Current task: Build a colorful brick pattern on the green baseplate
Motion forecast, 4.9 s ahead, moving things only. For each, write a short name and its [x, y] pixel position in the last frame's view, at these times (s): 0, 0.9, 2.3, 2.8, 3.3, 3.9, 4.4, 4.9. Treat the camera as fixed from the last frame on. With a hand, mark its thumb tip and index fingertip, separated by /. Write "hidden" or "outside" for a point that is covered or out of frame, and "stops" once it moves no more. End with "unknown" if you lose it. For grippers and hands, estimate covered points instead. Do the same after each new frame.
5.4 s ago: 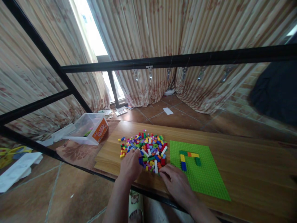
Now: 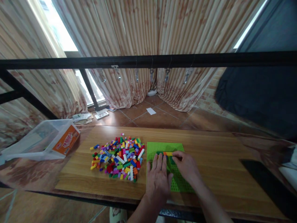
left hand: [169, 174]/[165, 156] [171, 175]/[166, 157] [145, 161]/[150, 164] [146, 163]/[142, 178] [144, 164]/[140, 180] [121, 166]/[118, 183] [119, 162]/[116, 180] [107, 158]/[113, 164]
right hand: [174, 156]/[171, 156] [173, 157]/[171, 159] [153, 164]/[151, 165] [142, 174]/[139, 176] unknown

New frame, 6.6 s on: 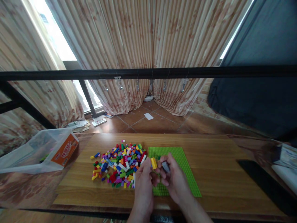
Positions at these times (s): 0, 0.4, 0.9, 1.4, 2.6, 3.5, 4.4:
gray rectangular brick: [166, 167] [162, 168] [158, 168] [154, 169] [143, 166] [188, 158] [176, 164]
yellow rectangular brick: [154, 163] [156, 169] [157, 169] [158, 169] [137, 161] stops
left hand: [151, 159]/[156, 167] [155, 162]/[156, 161] [156, 164]/[158, 164] [152, 165]/[155, 167] [127, 167]/[130, 160] [160, 176]/[164, 173] [164, 172]/[168, 171]
right hand: [168, 155]/[161, 163] [155, 161]/[153, 162] [157, 164]/[152, 169] [159, 163]/[154, 166] [136, 163]/[134, 158] [183, 159]/[183, 156] [180, 167]/[172, 161]

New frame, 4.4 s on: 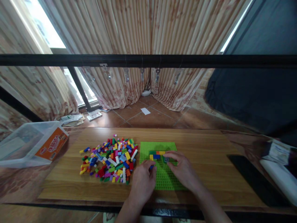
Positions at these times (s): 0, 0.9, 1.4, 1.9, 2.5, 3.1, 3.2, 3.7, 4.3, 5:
gray rectangular brick: [166, 159] [165, 165] [166, 165] [163, 169] [167, 169] [167, 169] [166, 168] [166, 169] [167, 169] [166, 166]
left hand: [154, 167]/[157, 166] [154, 169]/[157, 167] [154, 169]/[158, 166] [160, 173]/[163, 167] [163, 176]/[165, 164] [164, 176]/[164, 162] [164, 177]/[163, 162] [164, 177]/[164, 162] [166, 186]/[168, 175] [177, 196]/[171, 172]
right hand: [169, 162]/[163, 156] [167, 168]/[166, 165] [168, 168]/[168, 167] [165, 167]/[167, 175] [170, 177]/[170, 174] [170, 173]/[170, 172] [169, 169]/[170, 172] [167, 165]/[170, 170] [166, 165]/[170, 170] [166, 162]/[172, 170]

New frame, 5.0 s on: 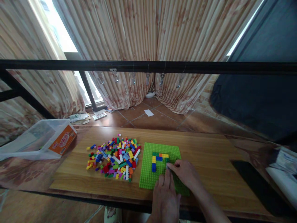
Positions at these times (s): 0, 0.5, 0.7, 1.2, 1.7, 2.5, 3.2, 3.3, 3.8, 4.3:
small lime green brick: hidden hidden hidden hidden hidden hidden [135, 141] [135, 140] [128, 153] [136, 155]
left hand: [177, 195]/[172, 172] [176, 188]/[173, 174] [177, 188]/[172, 173] [176, 188]/[174, 190] [172, 196]/[169, 205] [165, 188]/[164, 198] [156, 176]/[155, 184] [149, 175]/[150, 185] [120, 153]/[126, 153] [131, 159]/[136, 161]
right hand: [168, 163]/[174, 171] [168, 163]/[174, 172] [167, 163]/[173, 172] [161, 155]/[165, 164] [130, 169]/[130, 164] [134, 160]/[134, 159] [135, 143]/[133, 142] [134, 142]/[133, 141] [127, 157]/[128, 149] [132, 158]/[134, 160]

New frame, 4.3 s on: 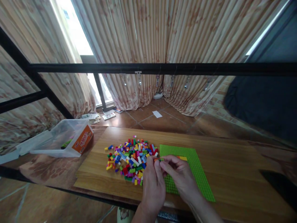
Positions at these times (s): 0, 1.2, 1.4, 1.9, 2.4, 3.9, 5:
small lime green brick: [161, 159] [163, 163] [166, 169] hidden hidden hidden hidden
yellow brick: hidden [153, 168] [153, 164] [155, 162] [154, 161] [154, 159] [150, 155]
left hand: [157, 163]/[161, 165] [150, 158]/[152, 163] [149, 156]/[152, 162] [149, 158]/[150, 159] [149, 159]/[152, 161] [138, 161]/[140, 153] [142, 154]/[143, 152]
right hand: [160, 162]/[160, 165] [165, 161]/[161, 162] [165, 161]/[160, 160] [155, 163]/[153, 161] [156, 162]/[154, 162] [157, 171]/[153, 156] [152, 158]/[150, 151]

